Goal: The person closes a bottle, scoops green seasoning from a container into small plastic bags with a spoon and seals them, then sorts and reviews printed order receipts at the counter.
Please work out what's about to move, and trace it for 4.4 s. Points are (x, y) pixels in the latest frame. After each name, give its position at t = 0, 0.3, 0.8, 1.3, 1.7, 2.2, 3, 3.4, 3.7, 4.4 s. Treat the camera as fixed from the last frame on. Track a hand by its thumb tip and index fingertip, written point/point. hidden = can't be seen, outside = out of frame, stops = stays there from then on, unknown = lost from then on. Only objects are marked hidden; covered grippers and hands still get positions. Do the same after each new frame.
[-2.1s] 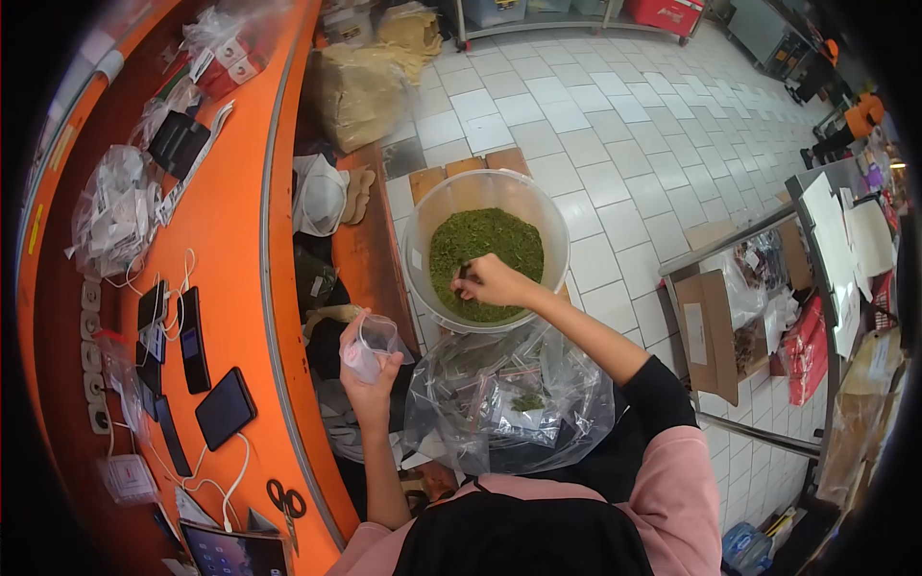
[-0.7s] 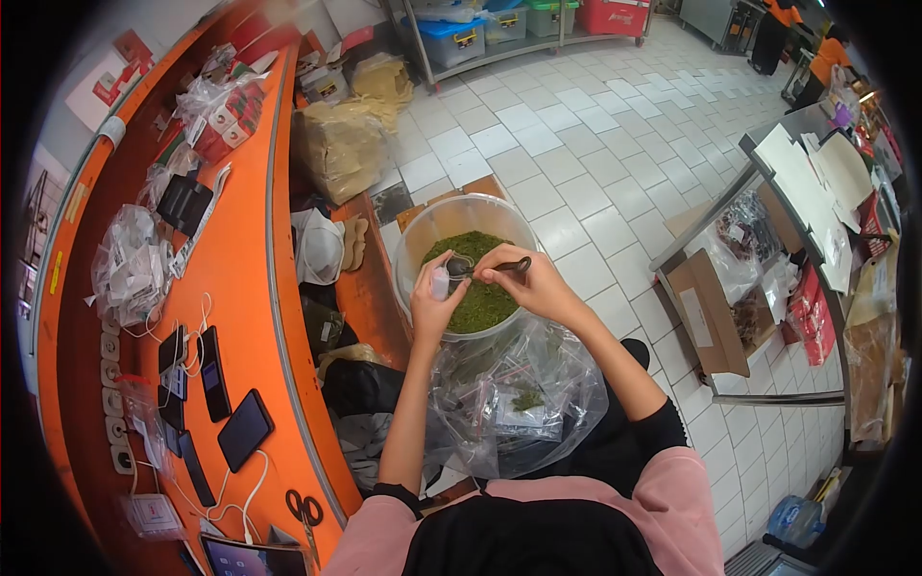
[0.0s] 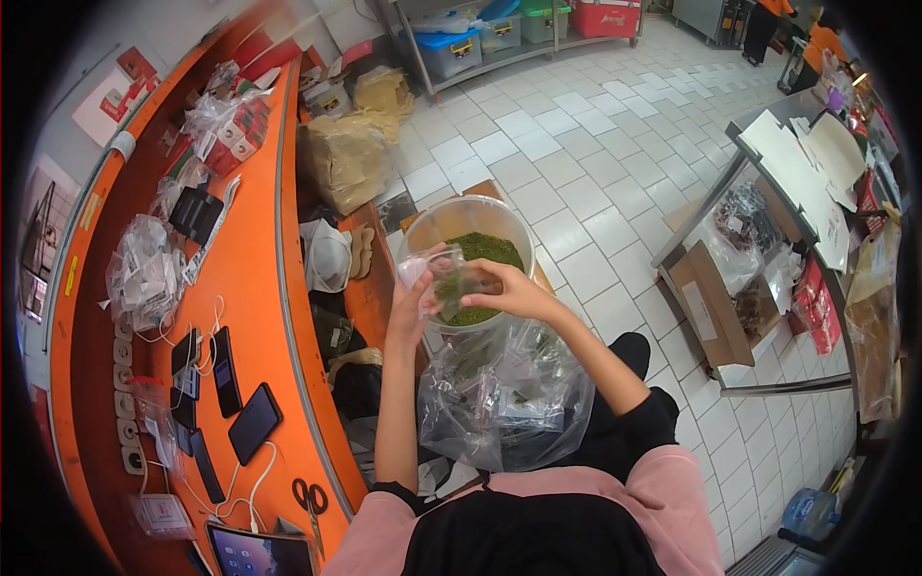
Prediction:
small clear zip bag: (454, 285) (500, 305) (564, 373) (508, 394) hidden hidden hidden hidden hidden hidden
small clear zip bag: hidden hidden hidden hidden hidden (536, 373) (586, 381) (574, 394) (570, 402) (566, 399)
stack of small empty zip bags: (415, 271) (440, 306) (516, 374) (443, 387) (477, 378) (503, 369) (559, 380) (550, 390) (546, 405) (549, 412)
left hand: (427, 268)/(434, 256) (473, 302)/(468, 295) (546, 372)/(541, 364) (470, 383)/(466, 380) (487, 367)/(496, 358) (536, 374)/(531, 365) (589, 392)/(571, 363) (574, 390)/(567, 383) (571, 400)/(566, 388) (565, 415)/(576, 368)
right hand: (471, 301)/(464, 270) (505, 326)/(504, 304) (561, 373)/(564, 362) (533, 393)/(534, 387) (515, 396)/(518, 376) (551, 386)/(553, 373) (604, 385)/(598, 381) (590, 397)/(597, 391) (586, 407)/(588, 398) (573, 414)/(574, 380)

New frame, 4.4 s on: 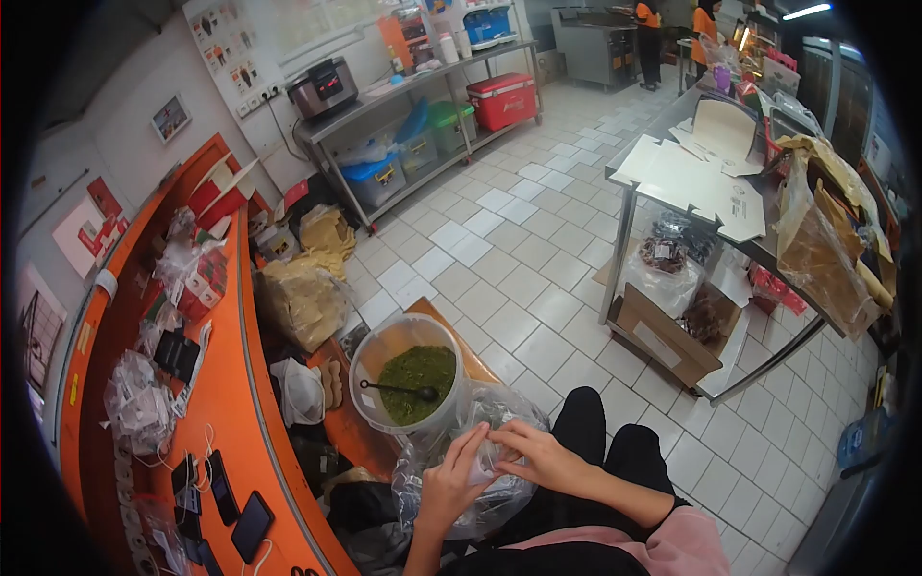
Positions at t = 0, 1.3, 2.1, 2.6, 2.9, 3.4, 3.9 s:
black measuring spoon: (398, 389) (383, 368) (455, 353) (430, 349) (414, 368) (419, 395) (419, 395)
small clear zip bag: (488, 455) (359, 442) (369, 378) (384, 384) (382, 380) (383, 366) (328, 314)
stack of small empty zip bags: (477, 469) (351, 458) (360, 388) (379, 393) (373, 389) (356, 369) (270, 351)
left hand: (497, 470)/(485, 428) (380, 450)/(349, 427) (386, 384)/(358, 367) (402, 386)/(376, 369) (397, 381)/(376, 368) (372, 362)/(362, 352) (296, 313)/(272, 315)
right hand: (499, 467)/(489, 439) (374, 364)/(373, 361) (451, 335)/(447, 343) (422, 327)/(418, 336) (407, 360)/(401, 361) (429, 368)/(407, 338) (366, 331)/(350, 322)

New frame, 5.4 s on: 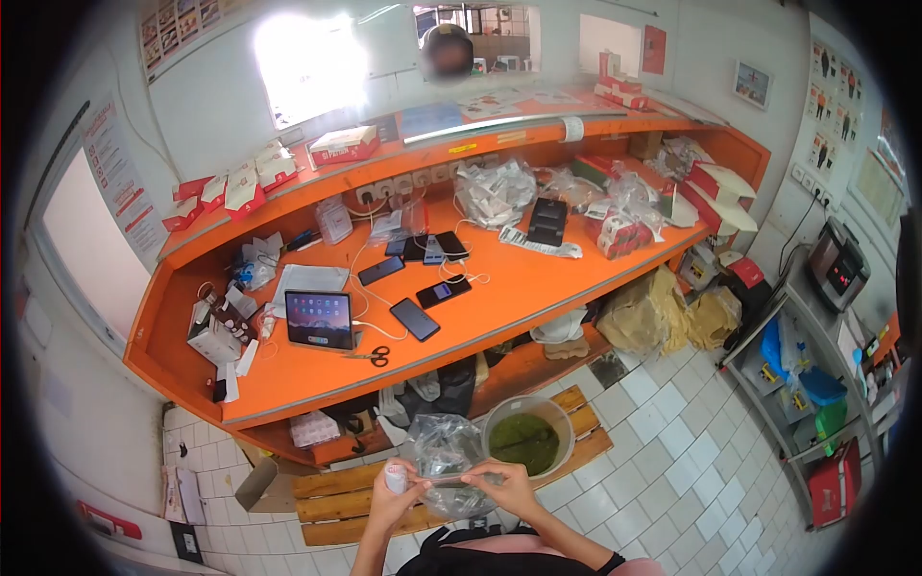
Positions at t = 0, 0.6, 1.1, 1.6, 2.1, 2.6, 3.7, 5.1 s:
stack of small empty zip bags: (395, 477) (402, 477) (667, 439) (710, 380) (744, 289) hidden hidden (509, 227)
left hand: (432, 483)/(415, 470) (416, 475)/(404, 473) (660, 431)/(660, 433) (715, 378)/(711, 383) (750, 289)/(747, 295) (734, 180)/(731, 184) (574, 166)/(578, 165) (512, 237)/(500, 225)
right hand: (468, 478)/(468, 473) (534, 506)/(535, 500) (660, 463)/(675, 414) (708, 398)/(708, 366) (742, 305)/(741, 281) (705, 215)/(700, 214) (547, 252)/(542, 250) (568, 246)/(570, 237)

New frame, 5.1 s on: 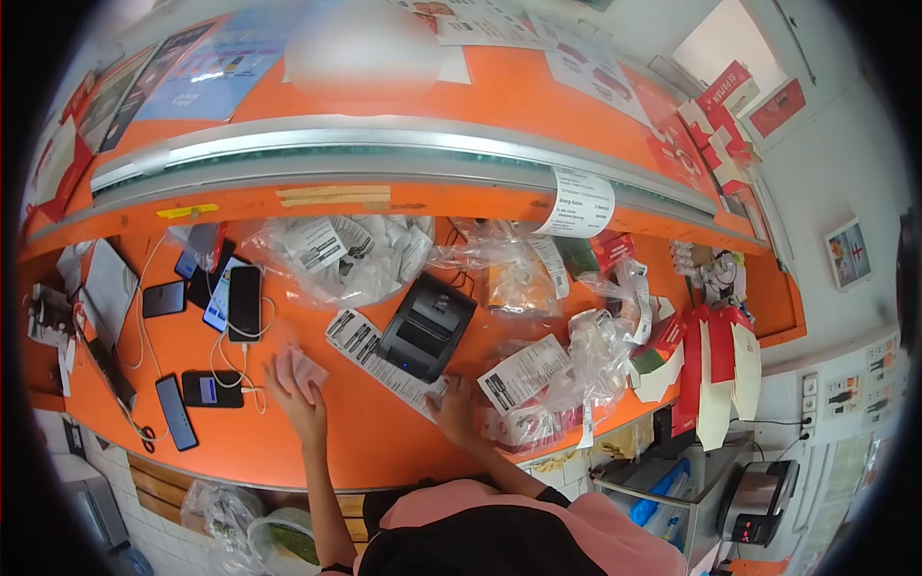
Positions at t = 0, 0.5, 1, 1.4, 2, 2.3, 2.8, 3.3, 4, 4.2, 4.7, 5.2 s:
stack of printed receipts: (385, 363) (388, 370) (398, 413) (371, 428) (403, 380) (411, 383) (418, 396) (379, 399) (392, 403) (394, 404) stops
black receipt printer: (428, 327) (428, 327) (428, 327) (433, 345) (454, 351) stops
left hand: (308, 383)/(289, 355) (379, 405)/(395, 397) (381, 408)/(405, 401) (359, 440)/(376, 434) (386, 416)/(407, 407) (391, 419)/(409, 409) (408, 435)/(414, 422) (378, 450)/(376, 432) (390, 450)/(392, 433) (392, 449)/(399, 430) (385, 432)/(399, 422) (394, 438)/(390, 426)
right hand: (428, 396)/(444, 379) (416, 408)/(413, 403) (399, 453)/(398, 441) (421, 398)/(413, 383) (427, 405)/(442, 388) (447, 409)/(467, 406) (450, 408)/(469, 390) (437, 439)/(440, 429) (453, 469)/(436, 461) (448, 454)/(442, 430) (456, 442)/(451, 424) (463, 423)/(474, 396)

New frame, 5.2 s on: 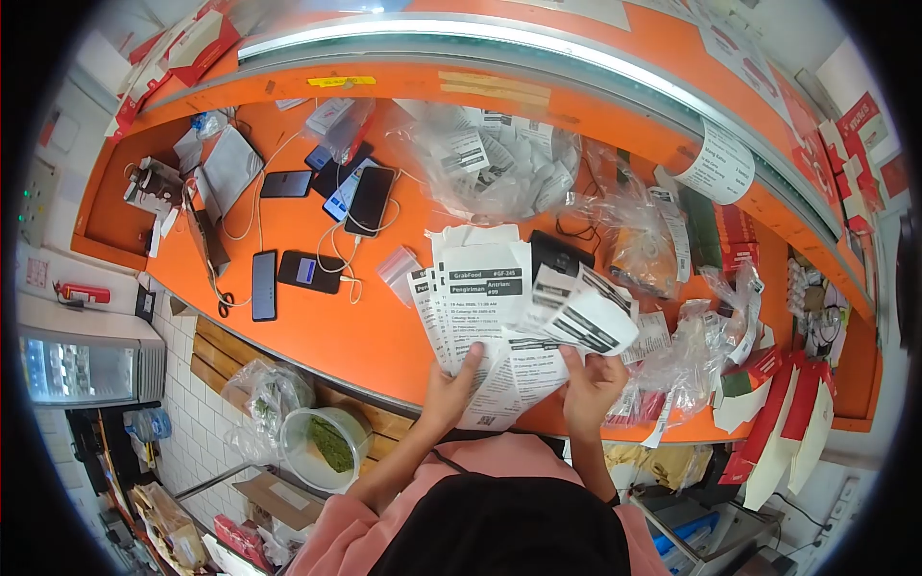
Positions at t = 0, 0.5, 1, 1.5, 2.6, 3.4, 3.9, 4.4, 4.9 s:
stack of printed receipts: (497, 324) (495, 320) (500, 256) (414, 262) (447, 218) (474, 275) (465, 331) (458, 344) (456, 318)
single printed receipt: hidden hidden (559, 257) (644, 52) outside stops
black receipt printer: (559, 258) (559, 258) (559, 258) (559, 258) (559, 258) (559, 258) (559, 258) (559, 258) (538, 280)
left hand: (481, 349)/(481, 338) (484, 351)/(478, 332) (463, 271)/(482, 258) (400, 279)/(411, 261) (437, 250)/(449, 230) (452, 257)/(492, 237) (415, 267)/(451, 244) (398, 281)/(439, 265) (450, 301)/(446, 290)
right hand: (556, 355)/(578, 329) (545, 358)/(561, 326) (624, 262)/(648, 236) outside unknown

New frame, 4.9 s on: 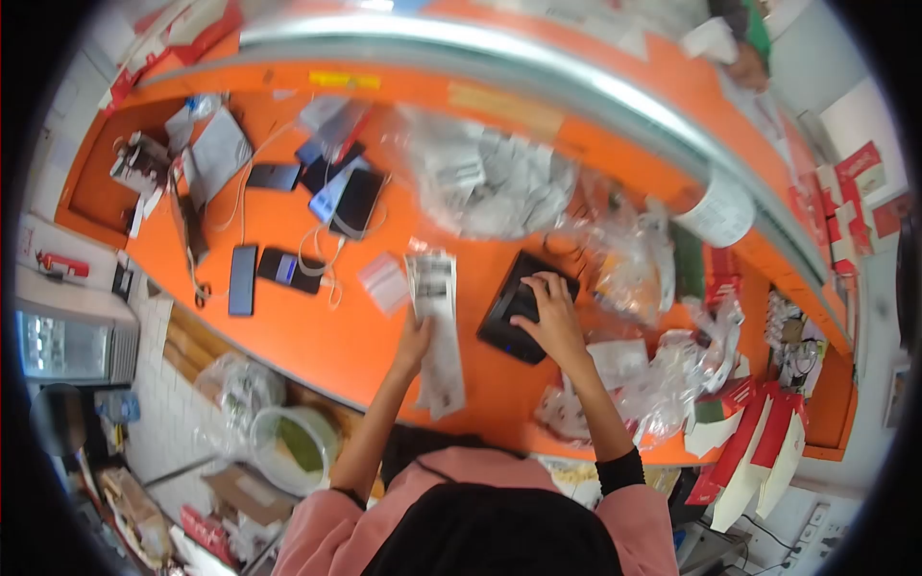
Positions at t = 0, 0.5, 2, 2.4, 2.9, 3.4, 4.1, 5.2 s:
stack of printed receipts: (436, 331) (454, 325) (470, 342) stops
left hand: (431, 314)/(428, 301) (458, 311)/(448, 283) (415, 300)/(395, 278) (410, 290)/(385, 247) (391, 155)/(382, 130) (435, 19)/(437, 11) (434, 12)/(432, 12) outside/(352, 11)
right hand: (511, 322)/(522, 284) (530, 314)/(546, 254) (570, 372)/(572, 349) (694, 335)/(699, 313) (775, 208)/(782, 193) unknown

